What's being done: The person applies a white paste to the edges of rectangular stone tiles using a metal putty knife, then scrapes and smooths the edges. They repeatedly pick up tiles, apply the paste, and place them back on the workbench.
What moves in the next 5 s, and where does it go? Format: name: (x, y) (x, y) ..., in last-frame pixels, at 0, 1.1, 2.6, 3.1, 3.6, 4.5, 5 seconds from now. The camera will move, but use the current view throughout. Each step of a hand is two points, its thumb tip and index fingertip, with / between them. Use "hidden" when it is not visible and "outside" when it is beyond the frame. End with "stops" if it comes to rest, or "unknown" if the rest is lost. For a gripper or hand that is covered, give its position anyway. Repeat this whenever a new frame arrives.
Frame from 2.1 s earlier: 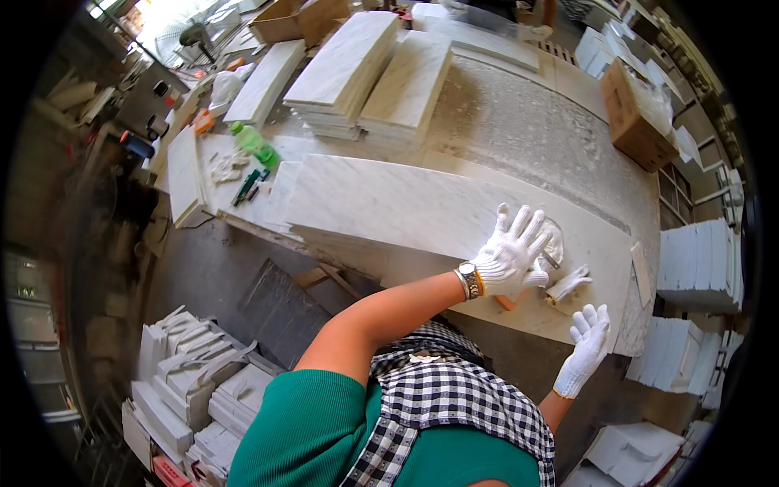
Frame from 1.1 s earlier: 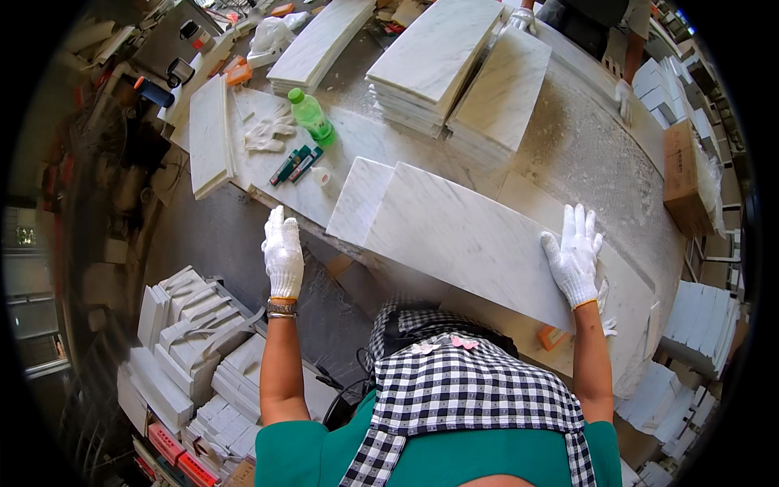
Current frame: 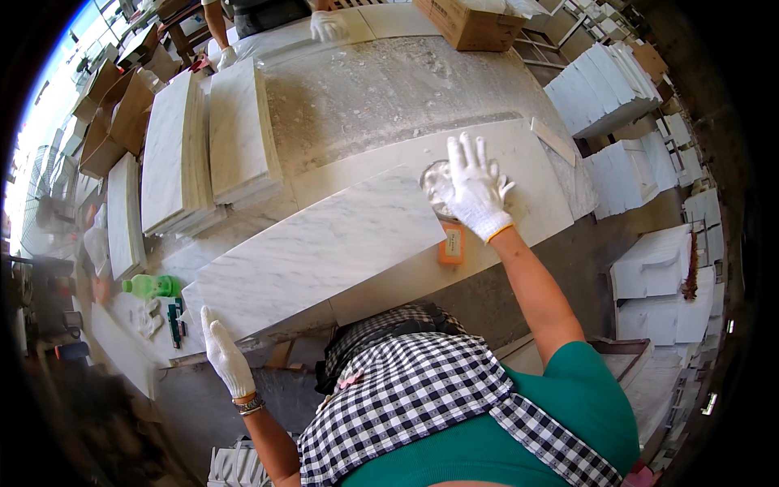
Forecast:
white marble tile with grey veins: (323, 252) (319, 263) (297, 240) (271, 121) (257, 115) (226, 137) (226, 137)
left hand: (209, 315)/(200, 299) (214, 336)/(213, 326) (278, 280)/(307, 275) (277, 262)/(250, 242) (293, 268)/(272, 240) (399, 240)/(367, 197) (277, 251)/(234, 238)
right hand: (419, 174)/(446, 134) (431, 235)/(436, 220) (315, 198)/(336, 206) (287, 90)/(294, 112) (279, 96)/(286, 114) (387, 179)/(383, 158) (377, 177)/(372, 159)

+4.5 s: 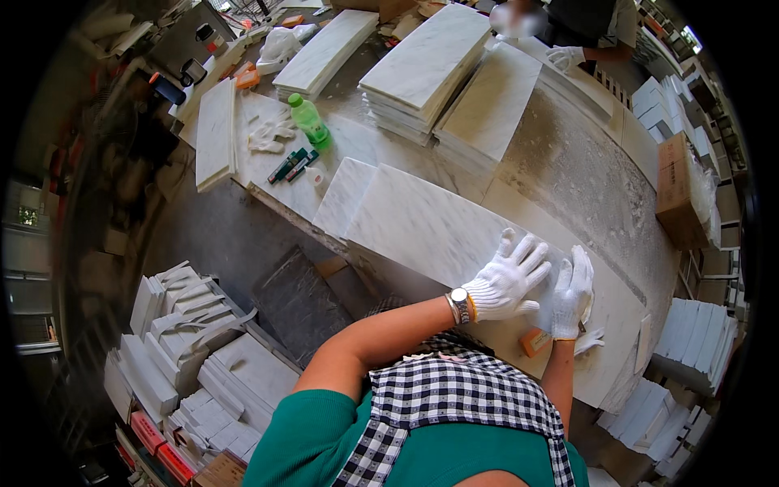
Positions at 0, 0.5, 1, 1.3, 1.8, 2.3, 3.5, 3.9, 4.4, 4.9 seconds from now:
flat metal scraper blade: hidden (566, 328) (566, 328) (566, 328) (566, 328) (566, 328) (560, 331) (558, 308) (539, 296) (521, 269)
left hand: (537, 305)/(549, 258) (458, 221)/(436, 175) (438, 234)/(422, 183) (391, 188)/(367, 155) (379, 181)/(365, 154) (407, 183)/(385, 150) (482, 246)/(474, 195) (537, 328)/(542, 298) (542, 304)/(538, 308) (524, 282)/(522, 286)
right hand: (565, 259)/(576, 243) (563, 251)/(572, 237) (554, 251)/(564, 238) (507, 262)/(547, 236) (452, 239)/(488, 195) (476, 322)/(512, 283) (557, 343)/(565, 332) (556, 338)/(570, 318) (539, 331)/(557, 311) (581, 324)/(589, 313)

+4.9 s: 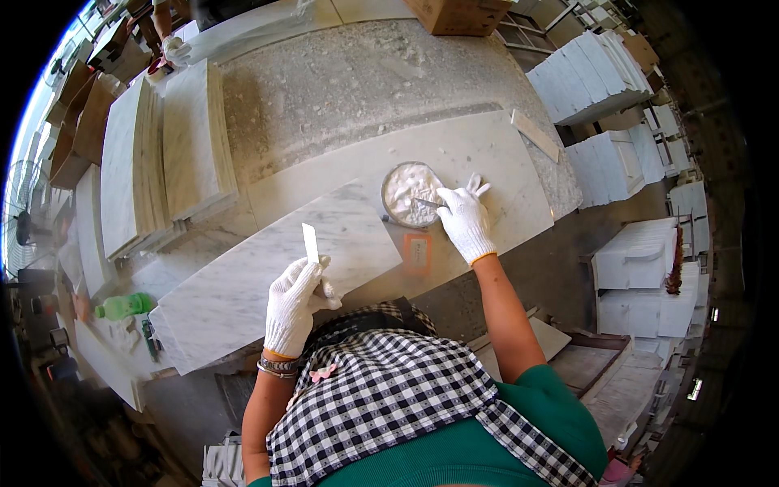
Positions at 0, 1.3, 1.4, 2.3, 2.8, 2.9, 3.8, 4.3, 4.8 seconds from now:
flat metal scraper blade: (312, 247) (283, 244) (269, 242) (324, 267) (331, 264) (333, 264) (334, 262) stops
flat metal scraper blade: (428, 203) (330, 273) (338, 265) (343, 249) (319, 255) (318, 255) (319, 254) (321, 251) (315, 267)
left hand: (314, 263)/(325, 260) (282, 258)/(295, 253) (272, 258)/(284, 251) (321, 296)/(329, 296) (324, 292)/(330, 292) stops
right hand: (438, 203)/(435, 187) (354, 291)/(346, 265) (362, 285)/(356, 260) (346, 253)/(338, 246) (351, 269)/(332, 254) (349, 276)/(329, 259) (350, 270)/(328, 253) (350, 269)/(330, 253) (342, 285)/(338, 278)

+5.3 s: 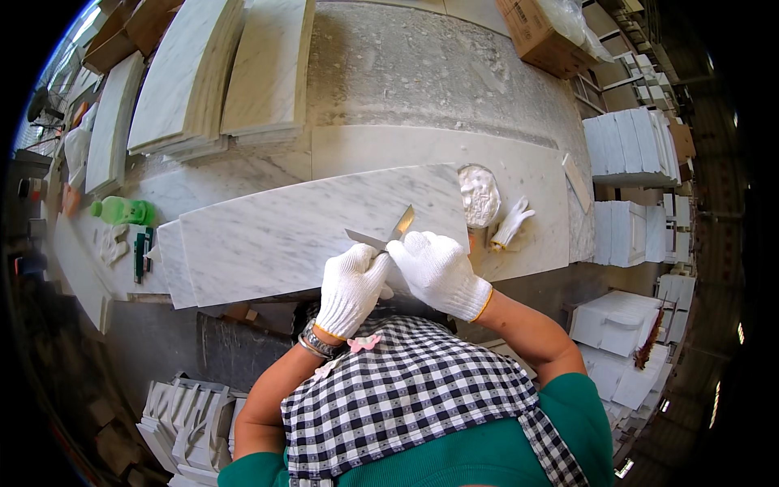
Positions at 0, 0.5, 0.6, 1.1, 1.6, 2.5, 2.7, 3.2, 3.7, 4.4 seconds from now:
flat metal scraper blade: (369, 240) (416, 213) (415, 215) (374, 235) (384, 222) (373, 240) (403, 210) (410, 200) (397, 204) (418, 194)
left hand: (387, 260)/(385, 259) (383, 249)/(387, 253) (382, 248)/(388, 254) (382, 249)/(387, 254) (385, 255)/(386, 250) (378, 251)/(383, 251) (382, 249)/(388, 253) (382, 247)/(387, 251) (385, 251)/(385, 249) (377, 244)/(380, 243)
right hand: (405, 256)/(405, 249) (428, 220)/(423, 207) (424, 223)/(419, 209) (402, 258)/(404, 251) (415, 242)/(408, 228) (406, 262)/(401, 255) (424, 243)/(419, 229) (431, 230)/(433, 225) (421, 230)/(420, 221) (440, 212)/(436, 199)

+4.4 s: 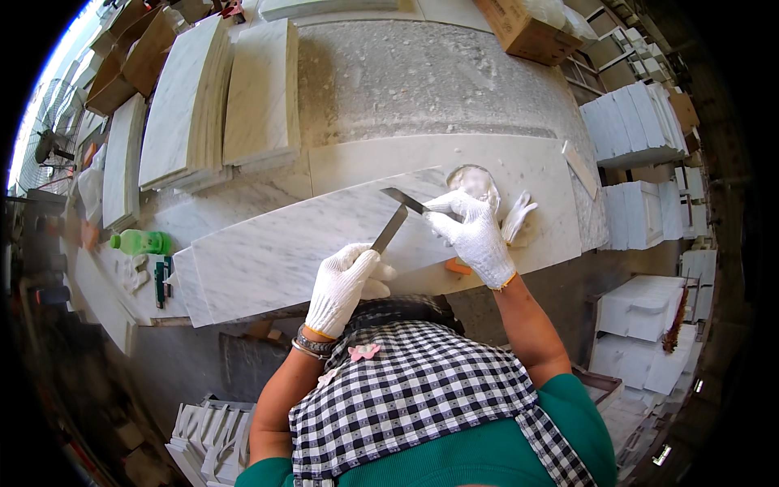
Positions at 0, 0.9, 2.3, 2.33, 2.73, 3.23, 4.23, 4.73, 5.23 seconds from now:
flat metal scraper blade: (389, 230) (394, 238) (393, 237) (392, 237) (392, 238) (395, 231) (401, 243) (388, 238) (392, 244)
flat metal scraper blade: (407, 201) (395, 216) (374, 245) (374, 246) (387, 234) (422, 203) (429, 231) (427, 221) (405, 228)
left hand: (373, 252)/(378, 252) (382, 263)/(387, 262) (374, 258)/(385, 264) (374, 258)/(385, 264) (374, 258)/(385, 264) (377, 256)/(387, 258) (404, 260)/(384, 219) (382, 263)/(386, 271) (385, 265)/(388, 273)
right hand: (429, 215)/(425, 203) (419, 239)/(418, 234) (406, 263)/(399, 252) (409, 259)/(402, 248) (415, 255)/(413, 248) (435, 221)/(433, 211) (413, 234)/(410, 245) (429, 228)/(416, 233) (419, 247)/(409, 228)

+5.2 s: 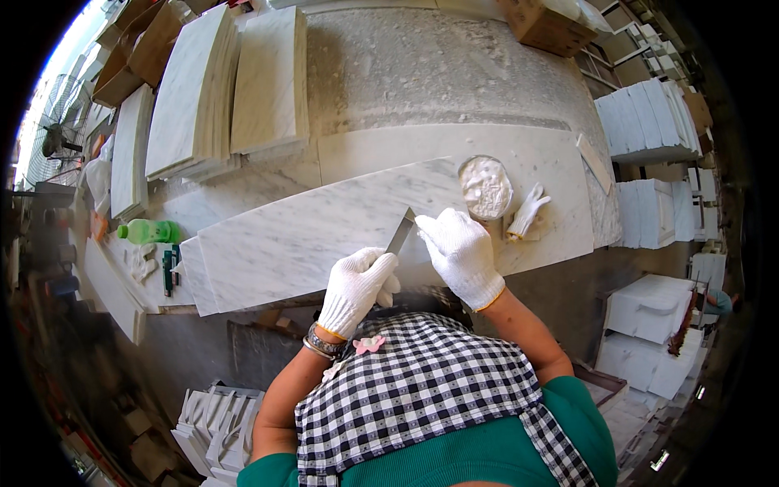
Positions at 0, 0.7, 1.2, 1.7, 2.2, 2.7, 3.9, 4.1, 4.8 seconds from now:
flat metal scraper blade: (399, 235) (400, 233) (400, 234) (399, 232) (402, 240) (392, 233) (399, 231) (385, 230) (450, 224)
flat metal scraper blade: (413, 219) (407, 230) (409, 229) (424, 208) (418, 215) hidden hidden (498, 195) hidden
left hand: (392, 257)/(395, 264) (393, 258)/(395, 261) (391, 258)/(393, 260) (387, 258)/(393, 262) (380, 257)/(400, 265) (381, 256)/(387, 261) (377, 256)/(385, 263) (376, 256)/(383, 263) (429, 251)/(443, 267)
right hand: (427, 239)/(416, 219) (419, 253)/(412, 241) (419, 249)/(416, 243) (430, 217)/(426, 200) (426, 224)/(420, 211) (417, 249)/(411, 237) (514, 190)/(515, 177) (504, 199)/(506, 194) (447, 255)/(428, 242)

